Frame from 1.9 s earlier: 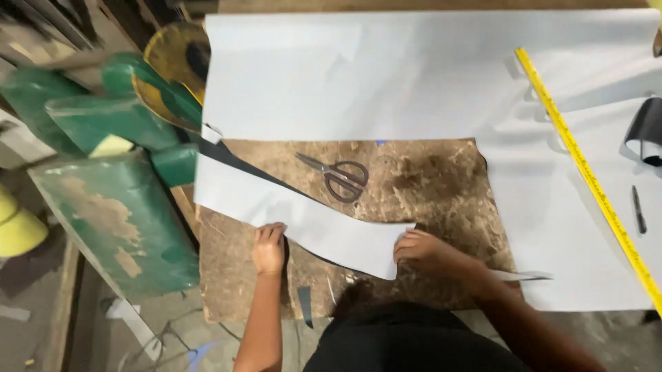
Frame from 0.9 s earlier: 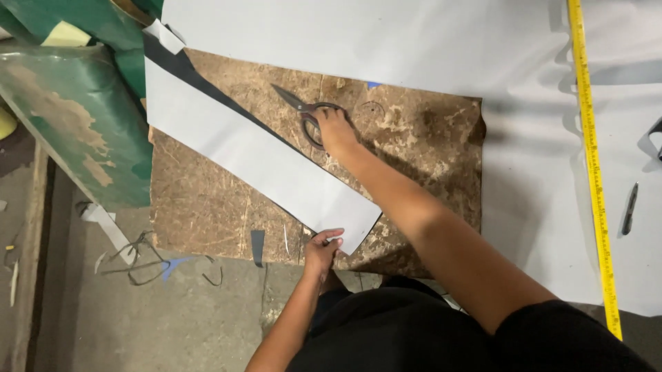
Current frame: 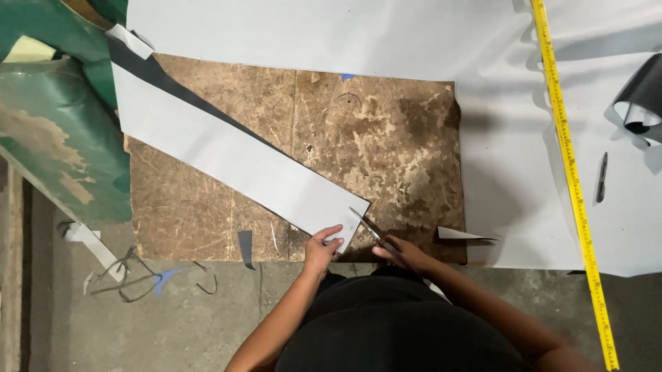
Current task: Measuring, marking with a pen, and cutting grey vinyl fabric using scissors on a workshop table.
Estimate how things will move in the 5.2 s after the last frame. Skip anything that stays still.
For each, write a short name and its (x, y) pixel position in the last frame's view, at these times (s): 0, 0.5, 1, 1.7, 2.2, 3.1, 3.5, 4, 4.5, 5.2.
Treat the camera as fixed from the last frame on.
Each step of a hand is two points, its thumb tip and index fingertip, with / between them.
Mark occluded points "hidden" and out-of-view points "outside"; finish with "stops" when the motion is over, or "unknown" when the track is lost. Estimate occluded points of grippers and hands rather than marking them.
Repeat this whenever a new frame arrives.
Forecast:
long grey vinyl strip: (238, 160) (237, 163) (235, 163) (231, 163) (230, 163) (228, 165) (230, 164) (270, 144) (411, 161) (500, 171)
large scissors: (379, 236) (377, 234) (372, 231) (363, 224) (358, 222) (345, 212) (372, 185) (393, 181) stops
left hand: (343, 238)/(340, 225) (343, 238)/(340, 225) (347, 244)/(345, 230) (348, 250)/(346, 234) (347, 255)/(344, 238) (348, 261)/(346, 246) (346, 261)/(346, 246) (382, 240)/(392, 217) (439, 210)/(452, 196) (535, 126)/(517, 122)
right hand: (372, 247)/(376, 246) (367, 248)/(378, 252) (362, 239)/(374, 243) (349, 231)/(360, 237) (340, 224)/(350, 226) (330, 211)/(340, 210) (353, 191)/(369, 183) (413, 236)/(396, 215) (531, 212)/(521, 205) (656, 120)/(655, 127)

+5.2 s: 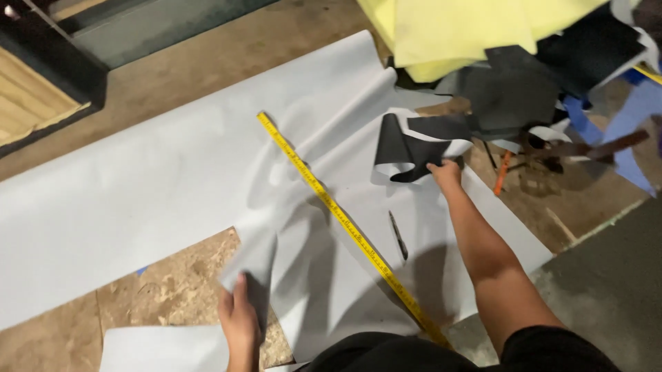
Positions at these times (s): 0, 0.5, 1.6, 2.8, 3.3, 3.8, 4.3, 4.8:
long grey vinyl strip: (222, 336) (207, 300) (244, 360) (624, 57) (626, 26) hidden hidden hidden
long yellow ruler: (357, 236) (357, 236) (357, 236) (357, 236) (357, 236) (412, 232) (405, 230) (400, 260)
curled black and grey vinyl piece: (414, 148) (272, 175) (294, 285) (608, 63) (613, 31) (585, 67) stops
large grey vinyl sheet: (269, 186) (269, 186) (269, 186) (269, 186) (269, 186) (269, 186) (269, 186) (306, 208)
left hand: (238, 278)/(242, 270) (235, 219)/(240, 197) (173, 231)/(219, 213) outside unknown
right hand: (426, 163)/(436, 164) (238, 288)/(232, 270) (312, 365)/(311, 321) outside (582, 69)/(580, 59) (423, 260)/(419, 239) (444, 265)/(444, 244) (462, 243)/(464, 230)

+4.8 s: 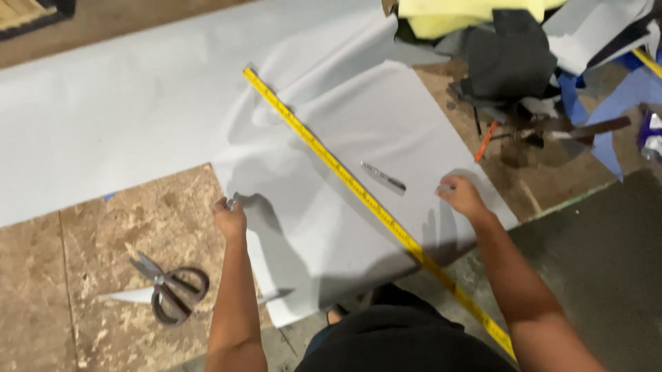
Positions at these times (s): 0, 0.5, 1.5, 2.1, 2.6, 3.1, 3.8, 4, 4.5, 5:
long yellow ruler: (388, 219) (388, 219) (369, 172) (458, 171) (475, 187) (481, 211) (483, 214) (474, 218) (444, 212) (427, 218)
large grey vinyl sheet: (290, 145) (287, 138) (268, 108) (267, 121) (268, 123) (279, 128) (285, 132) (288, 132) (283, 136) (283, 136)
narrow tapered vinyl scrap: (273, 297) (273, 297) (273, 297) (240, 293) (241, 293) (238, 264) (240, 265) (238, 279) (159, 346) (163, 341)
left hand: (236, 201)/(224, 197) (234, 173)/(213, 176) (249, 232)/(227, 229) (259, 247)/(231, 249) (259, 248)/(229, 252) (254, 250)/(235, 252) (252, 262)/(239, 263) (243, 274)/(232, 275) (210, 299)/(201, 296) (233, 294)/(222, 289)
right hand: (436, 191)/(440, 180) (442, 136)/(456, 126) (368, 181)/(372, 160) (448, 180)/(455, 168) (468, 195)/(479, 186) (472, 222)/(477, 209) (490, 231)/(492, 215) (483, 230)/(478, 216) (452, 216)/(442, 206) (451, 217)/(444, 200)

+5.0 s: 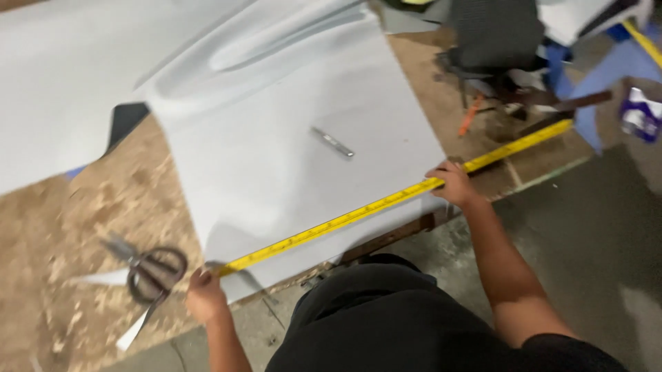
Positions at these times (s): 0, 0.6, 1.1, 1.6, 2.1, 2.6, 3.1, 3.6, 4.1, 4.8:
long yellow ruler: (409, 193) (422, 190) (412, 190) (396, 199) (407, 186) (404, 183) (400, 187) (409, 196) (394, 202) (382, 212)
pen: (333, 143) (333, 143) (333, 143) (333, 143) (333, 143) (333, 143) (364, 136) (450, 164) (473, 193) (444, 195)
left hand: (212, 272)/(201, 268) (208, 267)/(204, 267) (211, 272)/(203, 269) (215, 270)/(199, 271) (210, 269)/(201, 268) (210, 267)/(202, 269) (211, 270)/(202, 268) (215, 266)/(202, 267) (210, 268)/(199, 268) (160, 263)/(135, 279)
right hand: (432, 191)/(426, 174) (446, 172)/(443, 169) (463, 178)/(458, 165) (464, 178)/(460, 166) (458, 178)/(455, 164) (353, 139)/(354, 132) (369, 141)/(360, 131) (433, 160)/(439, 154) (467, 183)/(464, 180) (432, 194)/(431, 177)

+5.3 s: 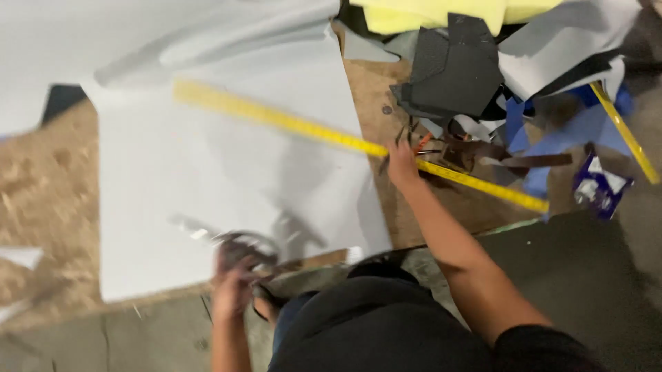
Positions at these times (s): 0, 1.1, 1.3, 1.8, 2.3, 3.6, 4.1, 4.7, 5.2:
large scissors: (236, 246) (434, 231) (450, 231) (457, 227) (429, 231) (437, 184) stops
long yellow ruler: (367, 148) (489, 175) (489, 175) (489, 175) (489, 175) (399, 138) (359, 129) (352, 121) (321, 55)
pen: (393, 153) (386, 114) stops
short grey and black vinyl offcut: hidden (371, 250) (373, 251) (376, 259) (375, 257) (285, 298) (259, 299) stops
left hand: (246, 275)/(230, 243) (389, 265)/(359, 266) (391, 258)/(371, 260) (388, 252)/(378, 254) (390, 257)/(381, 259) (288, 325)/(273, 324) (235, 291)/(227, 285) (171, 291)/(162, 281) (165, 285)/(164, 278)
right hand: (391, 157)/(385, 143) (428, 246)/(414, 229) (431, 233)/(435, 237) (442, 238)/(455, 239) (419, 245)/(417, 243) (454, 182)/(448, 168) (417, 164)/(424, 152) (387, 133)/(393, 120) (333, 55)/(338, 44)

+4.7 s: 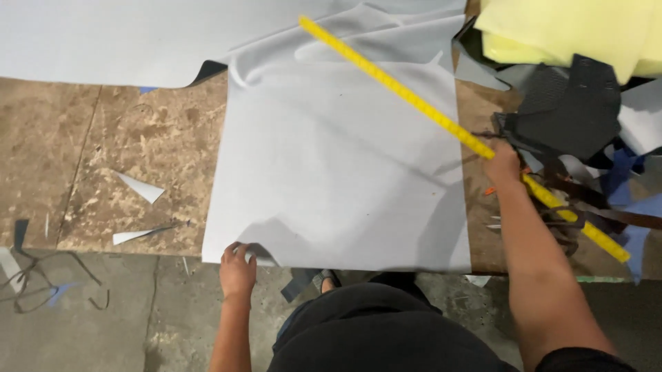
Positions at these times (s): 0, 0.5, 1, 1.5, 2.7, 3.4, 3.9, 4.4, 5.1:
long yellow ruler: (471, 142) (487, 78) (425, 232) (436, 230) (419, 242) (235, 232) (394, 275) (490, 316) (506, 320)
pen: (494, 136) (494, 136) (494, 136) (494, 136) (473, 235) (390, 233) (500, 196) (476, 208) (443, 201)
left hand: (254, 256)/(247, 245) (249, 249)/(248, 243) (214, 237)/(210, 231) (211, 224)/(198, 223) (215, 237)/(203, 228) (170, 237)/(173, 231) (334, 330)/(335, 344) (416, 338)/(419, 357) (422, 331)/(425, 347)
right hand: (482, 159)/(491, 148) (476, 78)/(484, 68) (469, 234)/(468, 219) (444, 240)/(443, 230) (462, 232)/(463, 221) (379, 255)/(385, 243) (492, 194)/(481, 187) (466, 208)/(457, 203) (434, 208)/(433, 209)

